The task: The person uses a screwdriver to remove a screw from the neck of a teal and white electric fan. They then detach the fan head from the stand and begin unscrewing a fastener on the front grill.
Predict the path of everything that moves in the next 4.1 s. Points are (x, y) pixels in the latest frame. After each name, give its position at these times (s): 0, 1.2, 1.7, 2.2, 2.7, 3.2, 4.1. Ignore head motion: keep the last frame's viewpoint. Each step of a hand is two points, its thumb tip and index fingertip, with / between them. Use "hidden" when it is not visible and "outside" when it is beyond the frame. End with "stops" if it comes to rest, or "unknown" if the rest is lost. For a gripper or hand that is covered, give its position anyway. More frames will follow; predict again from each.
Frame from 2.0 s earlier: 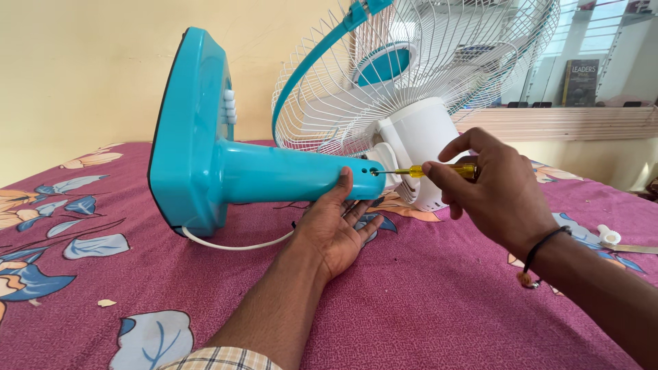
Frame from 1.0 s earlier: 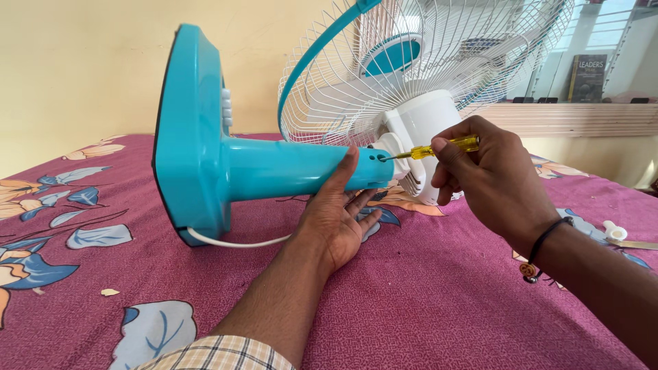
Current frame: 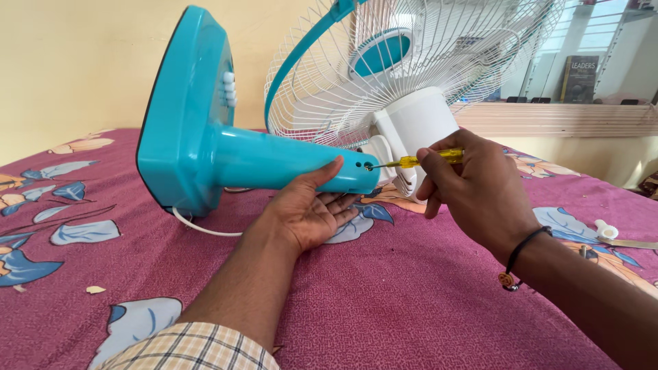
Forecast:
yellow-handled screwdriver: (414, 160) (430, 153) (421, 157) (412, 159) (413, 158) (418, 148) (433, 150)
left hand: (339, 162)/(340, 170) (341, 162)/(337, 173) (344, 163)/(340, 169) (348, 162)/(342, 173) (354, 166)/(349, 179) stops
right hand: (424, 153)/(428, 161) (447, 140)/(437, 159) (437, 147)/(426, 160) (415, 149)/(423, 163) (412, 146)/(421, 160) (430, 142)/(429, 150) (449, 141)/(439, 153)

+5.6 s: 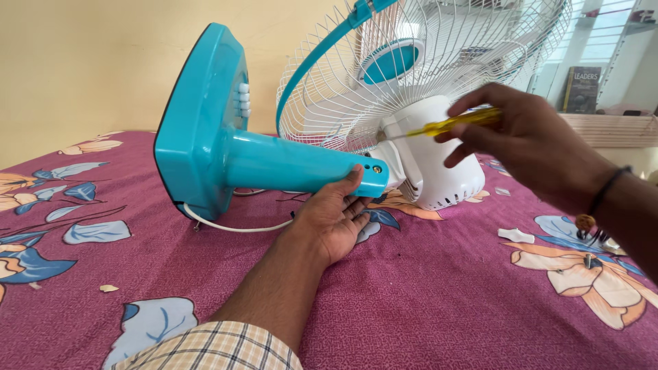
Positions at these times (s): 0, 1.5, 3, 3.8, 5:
yellow-handled screwdriver: (440, 126) (425, 144) (422, 148) (419, 146) (434, 139)
right hand: (456, 129)/(448, 120) (436, 149)/(424, 136) (422, 132)/(434, 141) (423, 143)/(431, 142) (444, 146)/(441, 132)

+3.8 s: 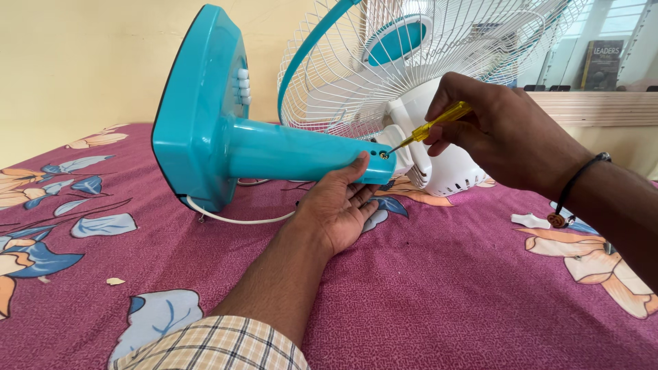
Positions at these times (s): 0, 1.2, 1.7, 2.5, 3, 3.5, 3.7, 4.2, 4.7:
yellow-handled screwdriver: (427, 128) (442, 121) (444, 130) (434, 133) (425, 132) (453, 110) (456, 122) (442, 134) (434, 132)
right hand: (431, 125)/(439, 124) (453, 128)/(450, 113) (452, 116)/(451, 126) (439, 123)/(444, 132) (439, 135)/(429, 127) (474, 118)/(468, 105) (471, 106)/(462, 123) (456, 119)/(452, 133) (439, 116)/(447, 132)

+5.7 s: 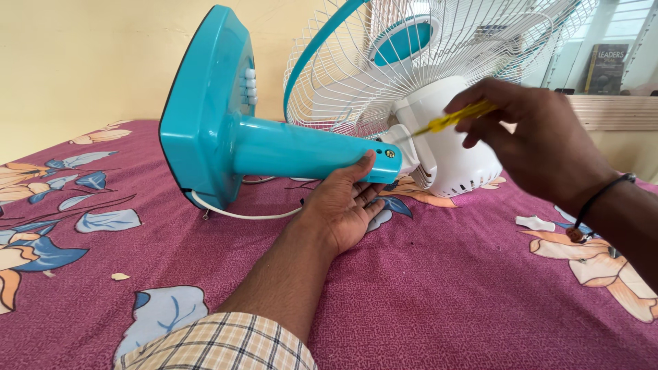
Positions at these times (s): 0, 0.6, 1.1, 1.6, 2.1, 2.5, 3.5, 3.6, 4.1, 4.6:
yellow-handled screwdriver: (444, 121) (466, 121) (450, 121) (441, 122) (437, 122) (455, 120) (442, 127) (439, 126) (457, 106) (455, 126)
right hand: (465, 125)/(451, 112) (481, 98)/(482, 104) (462, 98)/(465, 112) (445, 101)/(458, 114) (457, 119)/(443, 115) (469, 104)/(471, 114) (449, 112)/(460, 124) (449, 119)/(455, 121) (482, 101)/(492, 91) (473, 98)/(474, 114)

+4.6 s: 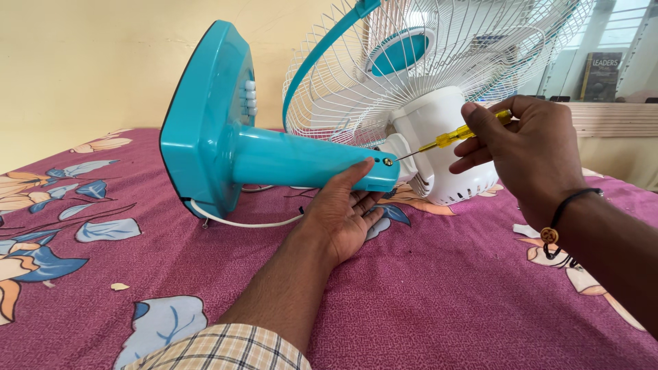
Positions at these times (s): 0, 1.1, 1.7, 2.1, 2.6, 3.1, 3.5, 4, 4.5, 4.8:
yellow-handled screwdriver: (451, 137) (430, 133) (461, 129) (454, 138) (451, 137) (441, 143) (438, 135) (462, 120) (446, 144) (442, 141)
right hand: (469, 110)/(470, 125) (441, 124)/(439, 124) (482, 105)/(476, 113) (477, 124)/(467, 135) (464, 125)/(465, 138) (454, 128)/(458, 147) (444, 137)/(462, 119) (476, 118)/(481, 115) (457, 131)/(463, 147) (449, 135)/(461, 140)

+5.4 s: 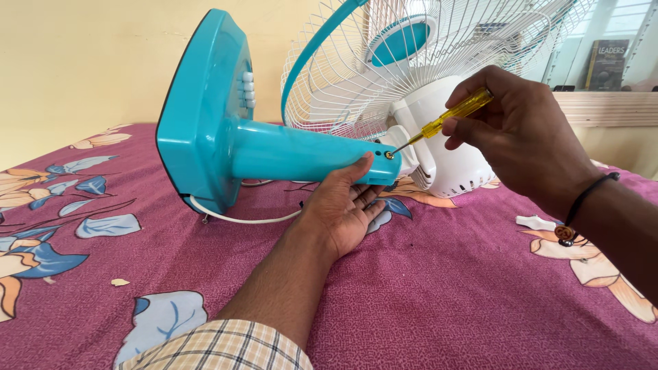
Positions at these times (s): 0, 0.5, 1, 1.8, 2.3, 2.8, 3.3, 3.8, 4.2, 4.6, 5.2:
yellow-handled screwdriver: (439, 124) (437, 127) (467, 113) (441, 128) (454, 113) (449, 127) (445, 130) (437, 130) (460, 116) (453, 128) (445, 130)
right hand: (448, 126)/(451, 113) (459, 133)/(450, 120) (488, 88)/(485, 97) (456, 114)/(465, 115) (471, 113)/(469, 112) (469, 104)/(466, 112) (460, 108)/(466, 126) (452, 125)/(449, 123) (480, 94)/(488, 91) (469, 103)/(472, 120) (457, 108)/(463, 119)

